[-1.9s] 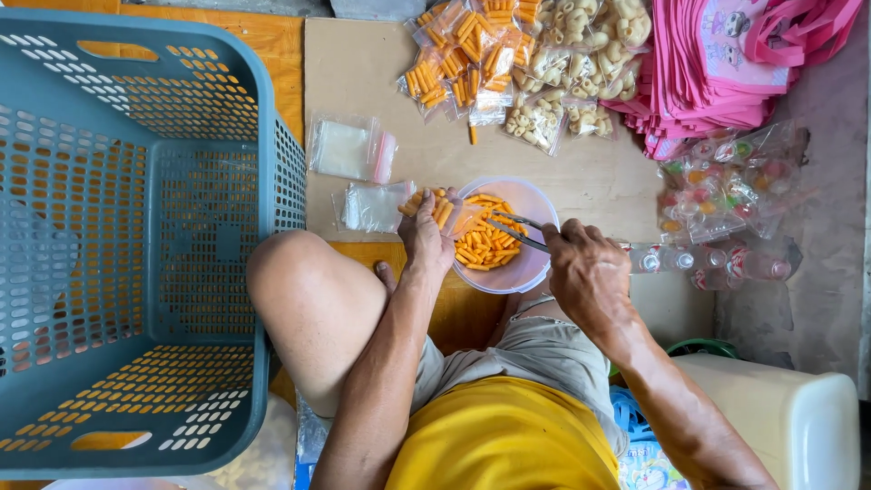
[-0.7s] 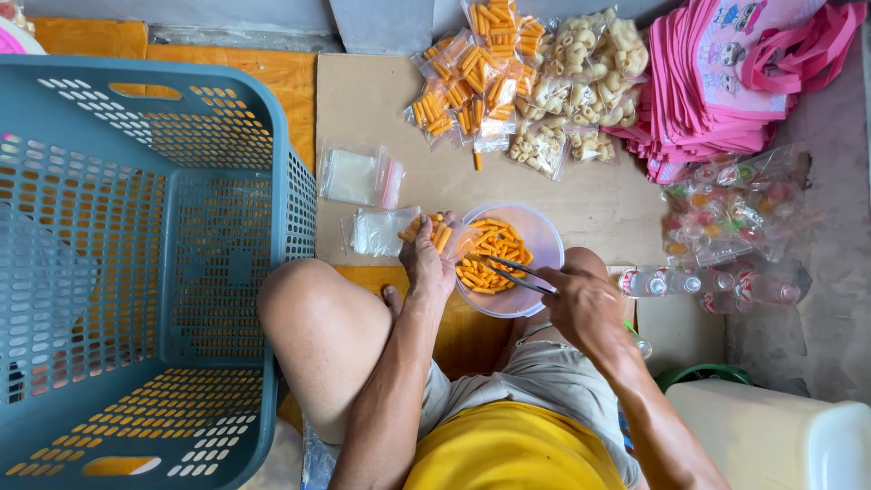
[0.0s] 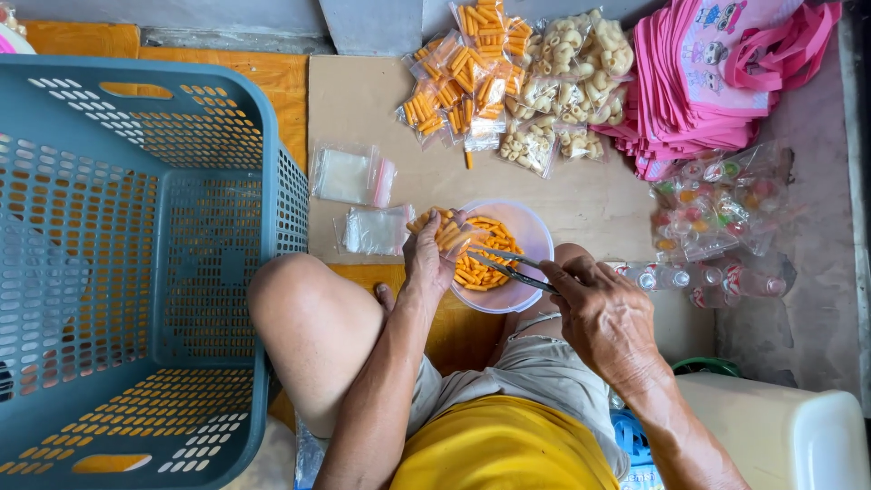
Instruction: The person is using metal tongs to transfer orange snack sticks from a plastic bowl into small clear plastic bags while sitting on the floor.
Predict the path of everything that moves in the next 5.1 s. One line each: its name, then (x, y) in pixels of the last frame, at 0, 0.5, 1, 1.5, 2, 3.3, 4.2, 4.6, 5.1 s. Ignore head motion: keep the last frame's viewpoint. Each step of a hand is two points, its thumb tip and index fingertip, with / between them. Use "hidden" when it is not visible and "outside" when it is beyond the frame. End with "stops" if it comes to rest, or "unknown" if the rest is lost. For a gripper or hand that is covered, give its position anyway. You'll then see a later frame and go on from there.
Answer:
metal tongs: (514, 267) (509, 257) (494, 249) (491, 252) (534, 265) hidden hidden hidden (525, 243)
clear zip bag full of orange sticks: (444, 231) (437, 230) (437, 230) (441, 232) (463, 232) (474, 230) (531, 284) (540, 281) (552, 279)
left hand: (438, 210)/(445, 213) (425, 210)/(432, 213) (428, 207)/(439, 212) (432, 210)/(442, 215) (462, 208)/(466, 213) (435, 209)/(453, 202) (525, 254)/(520, 257) (528, 261)/(523, 246) (534, 266)/(525, 241)
right hand: (555, 298)/(541, 272) (545, 280)/(535, 259) (514, 258)/(512, 259) (512, 258)/(511, 261) (583, 278)/(560, 274) (496, 232)/(482, 252) (560, 263)/(556, 261) stops

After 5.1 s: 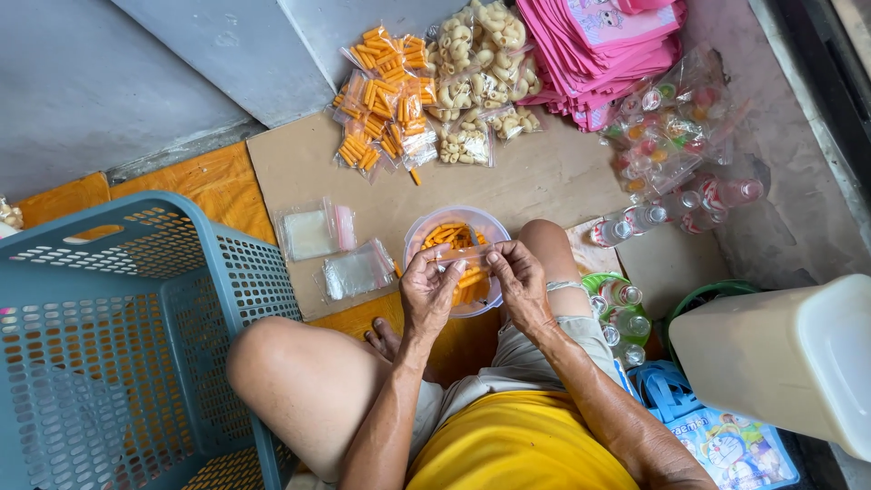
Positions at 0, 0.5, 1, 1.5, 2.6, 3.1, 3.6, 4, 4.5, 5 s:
metal tongs: (475, 240) (475, 240) (475, 240) (475, 240) (475, 240) (475, 240) (475, 240) (451, 262) (455, 262) (455, 249)
clear zip bag full of orange sticks: (467, 275) (468, 276) (469, 281) (466, 282) (469, 290) (406, 77) stops
small clear zip bag: (358, 271) (358, 271) (358, 271) (358, 271) (358, 271) (358, 271) (358, 271) (353, 271) (352, 272) (331, 253)
left hand: (462, 265)/(450, 244) (463, 265)/(451, 243) (469, 265)/(454, 242) (461, 264)/(446, 242) (394, 256)/(388, 236) (282, 259)/(283, 239) (262, 238)/(286, 223) (373, 255)/(367, 237) (380, 243)/(373, 242) (315, 238)/(289, 235)
right hand: (491, 251)/(486, 257) (480, 255)/(497, 242) (492, 253)/(506, 246) (485, 259)/(500, 252) (443, 284)/(446, 280) (397, 239)/(388, 223) unknown

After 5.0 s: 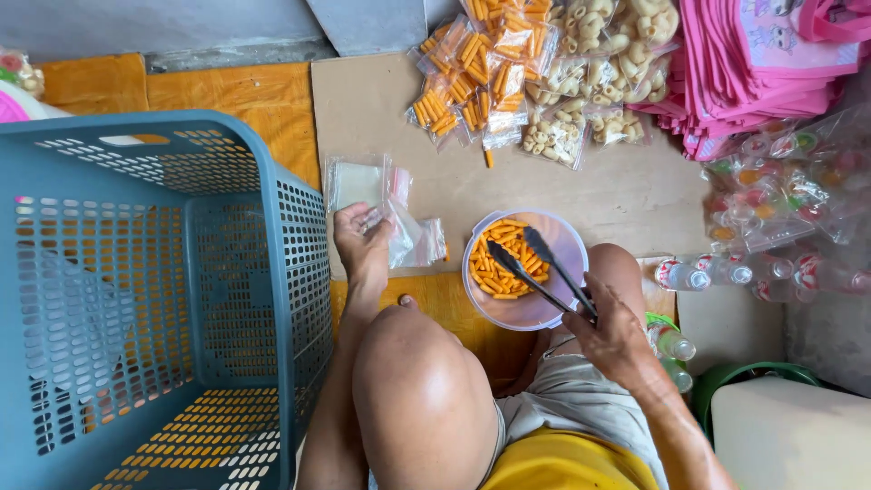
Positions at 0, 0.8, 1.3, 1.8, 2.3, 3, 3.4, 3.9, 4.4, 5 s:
metal tongs: (544, 274) (556, 286) (573, 333) (551, 330) (519, 329) (581, 310) (533, 310) (526, 305) (550, 310) (533, 297)
small clear zip bag: (395, 229) (494, 247) (508, 294) (514, 311) (501, 310) (456, 277) (456, 279) (457, 279) (454, 278) (465, 278)
left hand: (392, 215)/(362, 202) (521, 315)/(500, 279) (501, 291)/(500, 284) (515, 303)/(517, 291) (495, 289)/(502, 260) (442, 249)/(432, 243) (443, 251)/(434, 248) (447, 252)/(439, 248) (443, 253)/(438, 249) (477, 262)/(466, 253)
right hand: (564, 317)/(581, 275) (610, 378)/(597, 320) (608, 399)/(605, 360) (577, 383)/(576, 348) (551, 390)/(540, 356) (598, 348)/(599, 321) (560, 329)/(559, 319) (550, 320)/(551, 320) (590, 345)/(579, 324) (572, 343)/(569, 306)

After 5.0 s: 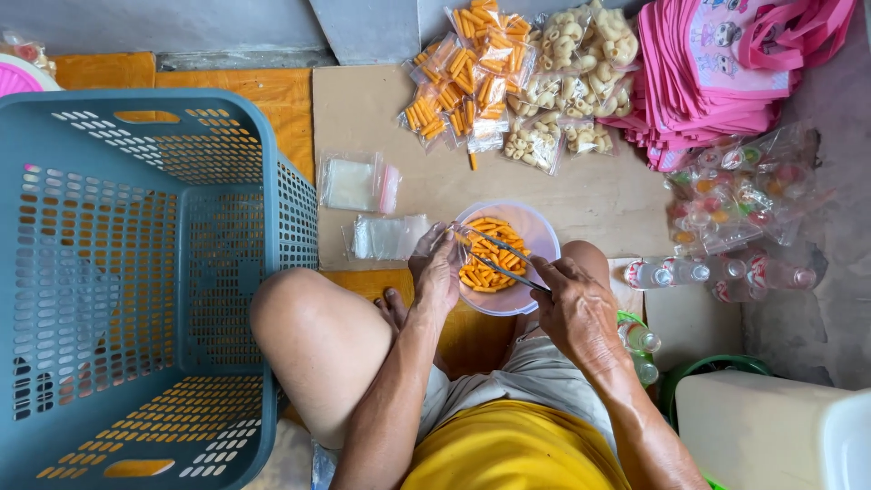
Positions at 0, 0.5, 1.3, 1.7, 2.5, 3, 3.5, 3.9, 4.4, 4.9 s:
metal tongs: (501, 257) (521, 272) (474, 271) (537, 281) (518, 247) (524, 253) (498, 262) (496, 251) (503, 255) (509, 261)
small clear zip bag: (441, 245) (433, 238) (432, 242) (440, 240) (438, 239) (434, 240) (436, 238) (437, 232) (423, 234) (428, 237)
left hand: (452, 231)/(442, 225) (437, 228)/(429, 225) (435, 223)/(427, 222) (445, 228)/(439, 226) (442, 228)/(438, 226) (439, 225)/(432, 225) (447, 225)/(436, 221) (450, 225)/(446, 220) (433, 225)/(430, 227) (437, 226)/(433, 227)
right hand: (534, 293)/(532, 261) (544, 297)/(540, 281) (493, 281)/(504, 275) (565, 306)/(559, 283) (536, 272)/(536, 265) (556, 282)/(550, 269) (536, 289)/(527, 268) (526, 287)/(523, 259) (518, 277)/(523, 264) (531, 287)/(533, 270)

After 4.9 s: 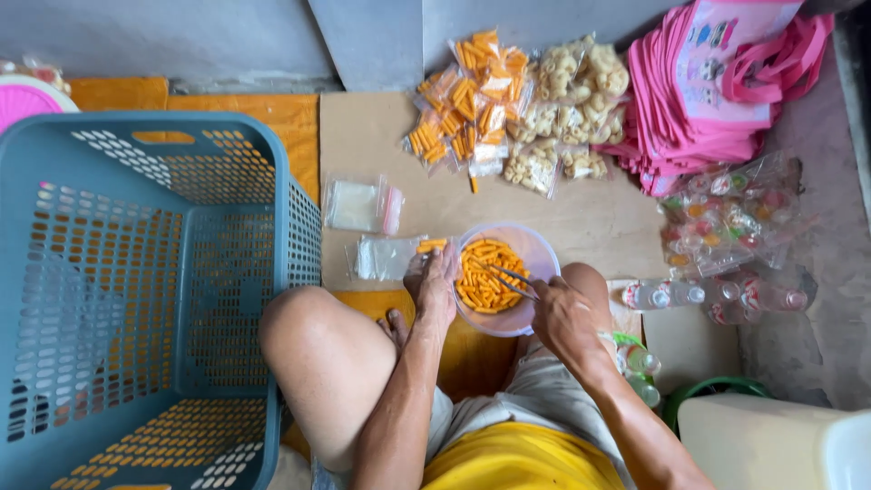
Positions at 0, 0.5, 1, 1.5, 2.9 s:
metal tongs: (512, 280) (527, 285) (521, 276) (493, 268) (502, 290)
small clear zip bag: (433, 256) (464, 253) (441, 252) (433, 251) (440, 251)
left hand: (442, 245)/(438, 246) (475, 246)/(471, 247) (444, 241)/(449, 239) (431, 238)/(432, 236) (436, 237)/(435, 234)
right hand: (534, 306)/(535, 289) (570, 310)/(562, 291) (540, 306)/(547, 275) (513, 287)/(513, 275) (529, 329)/(528, 312)

